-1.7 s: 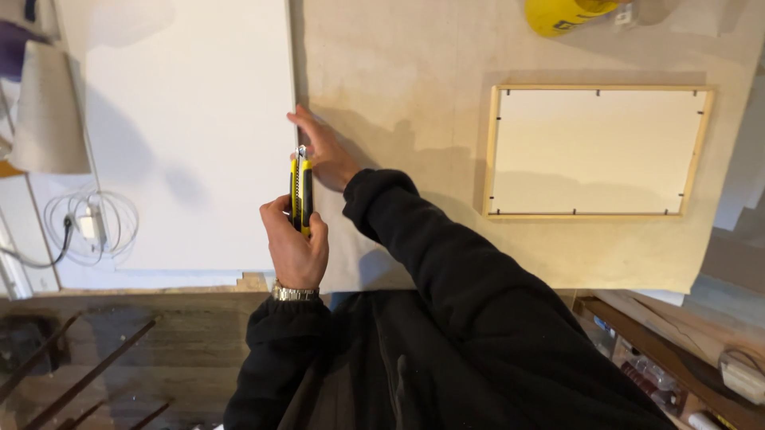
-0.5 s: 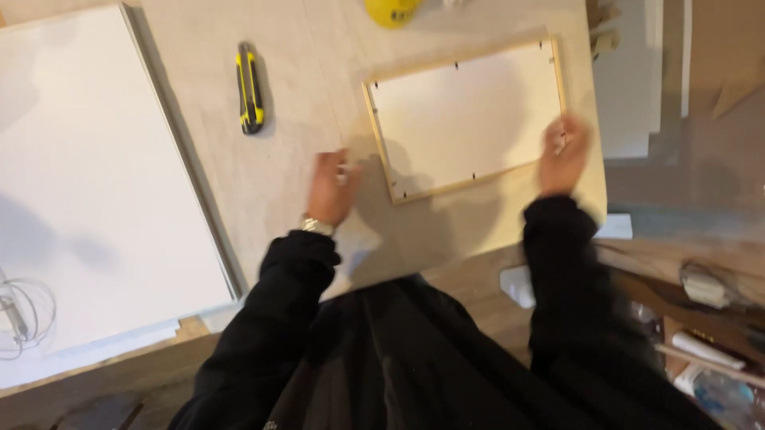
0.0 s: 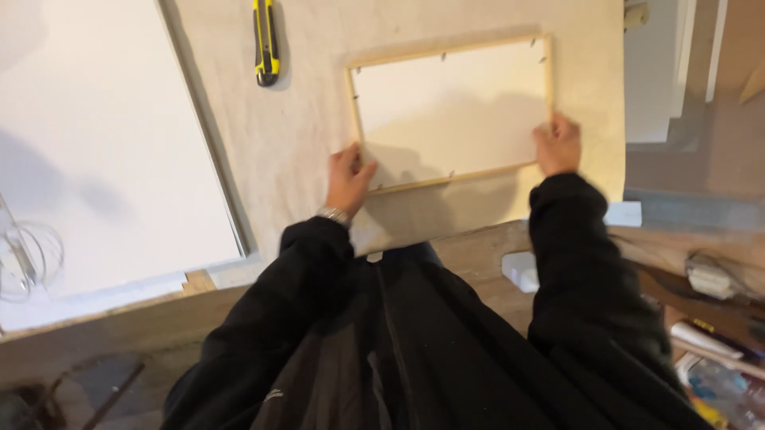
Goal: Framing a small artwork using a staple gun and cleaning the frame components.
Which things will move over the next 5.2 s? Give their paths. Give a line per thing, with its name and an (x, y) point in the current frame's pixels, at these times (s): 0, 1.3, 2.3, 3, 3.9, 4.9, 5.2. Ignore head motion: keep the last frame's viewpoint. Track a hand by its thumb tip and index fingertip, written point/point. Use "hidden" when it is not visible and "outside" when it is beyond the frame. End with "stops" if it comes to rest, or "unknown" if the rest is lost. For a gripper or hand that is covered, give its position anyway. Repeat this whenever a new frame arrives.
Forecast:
wooden picture frame: (451, 115) (421, 140) stops
translucent SHEIN zip bag: hidden outside (461, 218) (388, 214) (275, 251) (265, 228) (269, 237)
left hand: (374, 169)/(360, 148) (374, 212)/(332, 183) (433, 229)/(425, 198) (334, 199)/(347, 188) (264, 193)/(265, 187) (248, 174)/(250, 174) (264, 196)/(265, 194)
right hand: (537, 133)/(543, 120) outside (490, 227)/(484, 213) (427, 225)/(421, 221) (297, 247)/(311, 236) (308, 257)/(320, 244) (289, 231)/(295, 222)

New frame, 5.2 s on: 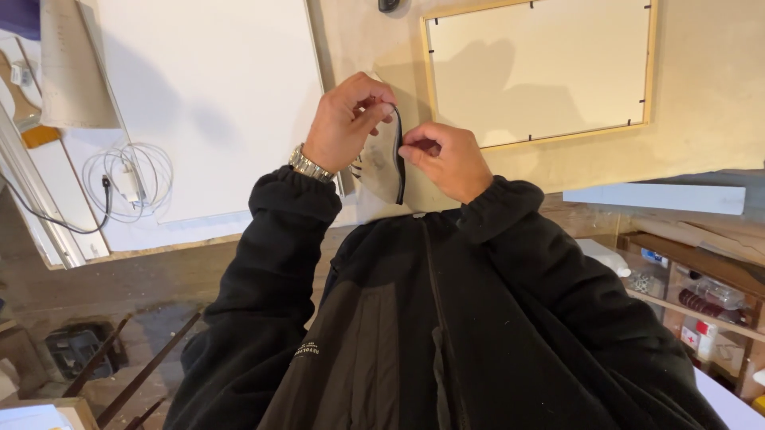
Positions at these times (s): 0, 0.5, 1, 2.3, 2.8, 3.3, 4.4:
translucent SHEIN zip bag: (380, 155) (384, 145) (377, 120) (419, 114) (427, 115) (426, 90) (421, 126)
roll of brown paper tape: hidden hidden hidden (726, 19) (757, 7) stops
left hand: (386, 105)/(388, 102) (353, 140)/(334, 102) (362, 144)/(340, 103) (384, 167)/(345, 143) (455, 185)/(444, 164) (431, 157)/(431, 146) (367, 113)/(356, 101)
right hand: (403, 150)/(407, 143) (406, 131)/(411, 125) (377, 169)/(369, 157) (747, 25)/(734, 28) (529, 130)/(525, 114) (453, 143)/(450, 140) (443, 117)/(425, 91)

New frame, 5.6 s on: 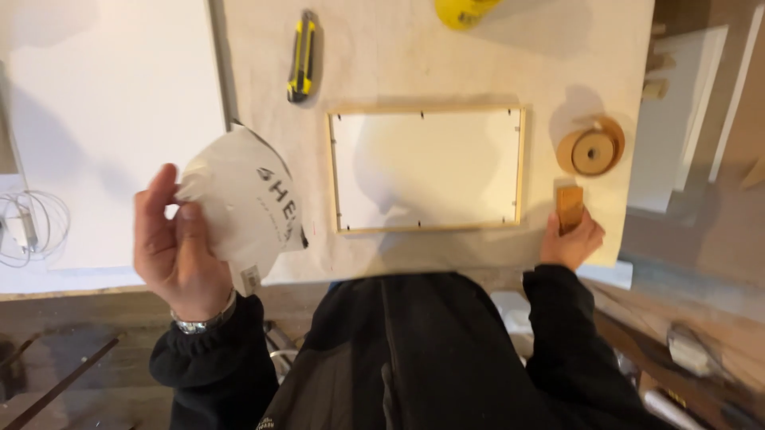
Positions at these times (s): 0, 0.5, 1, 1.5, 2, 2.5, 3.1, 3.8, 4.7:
translucent SHEIN zip bag: (243, 203) outside outside outside outside hidden hidden hidden hidden
left hand: (187, 204)/(168, 171) outside unknown
right hand: (552, 217)/(588, 210) (551, 223)/(589, 232) (559, 228)/(595, 240) (554, 225)/(590, 235) (534, 252)/(554, 247) outside outside outside outside

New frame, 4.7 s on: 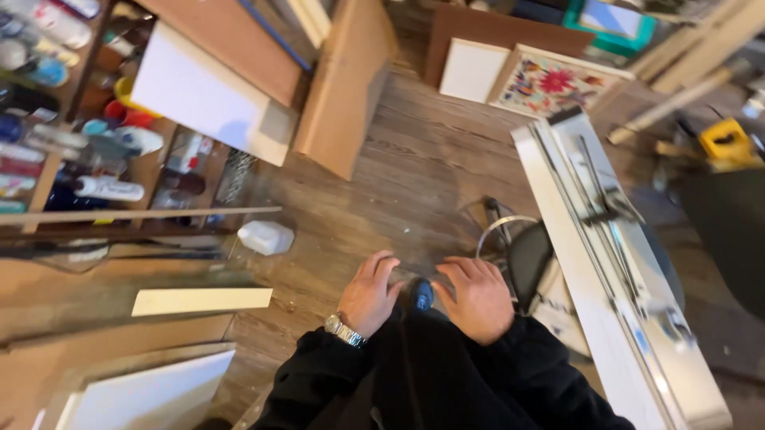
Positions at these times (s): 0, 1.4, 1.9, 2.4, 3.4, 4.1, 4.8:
grey cloth: hidden hidden hidden (361, 63) (311, 322) outside outside
right hand: (438, 283)/(445, 267) outside unknown

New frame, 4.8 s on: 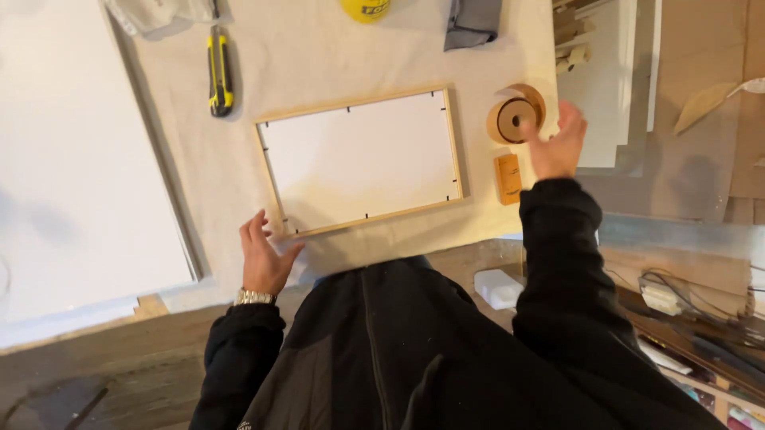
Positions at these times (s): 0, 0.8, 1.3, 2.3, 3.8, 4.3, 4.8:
wooden picture frame: (360, 161) (348, 131) (335, 117) (354, 144) stops
left hand: (300, 246)/(261, 212) (283, 213)/(262, 190) (276, 207)/(254, 190) (271, 226)/(256, 232) unknown
right hand: (528, 119)/(559, 103) (440, 182)/(452, 149) (440, 181)/(456, 151) (415, 332)/(427, 323) (572, 240)/(584, 233) (578, 238)/(596, 229) (567, 237)/(572, 239)

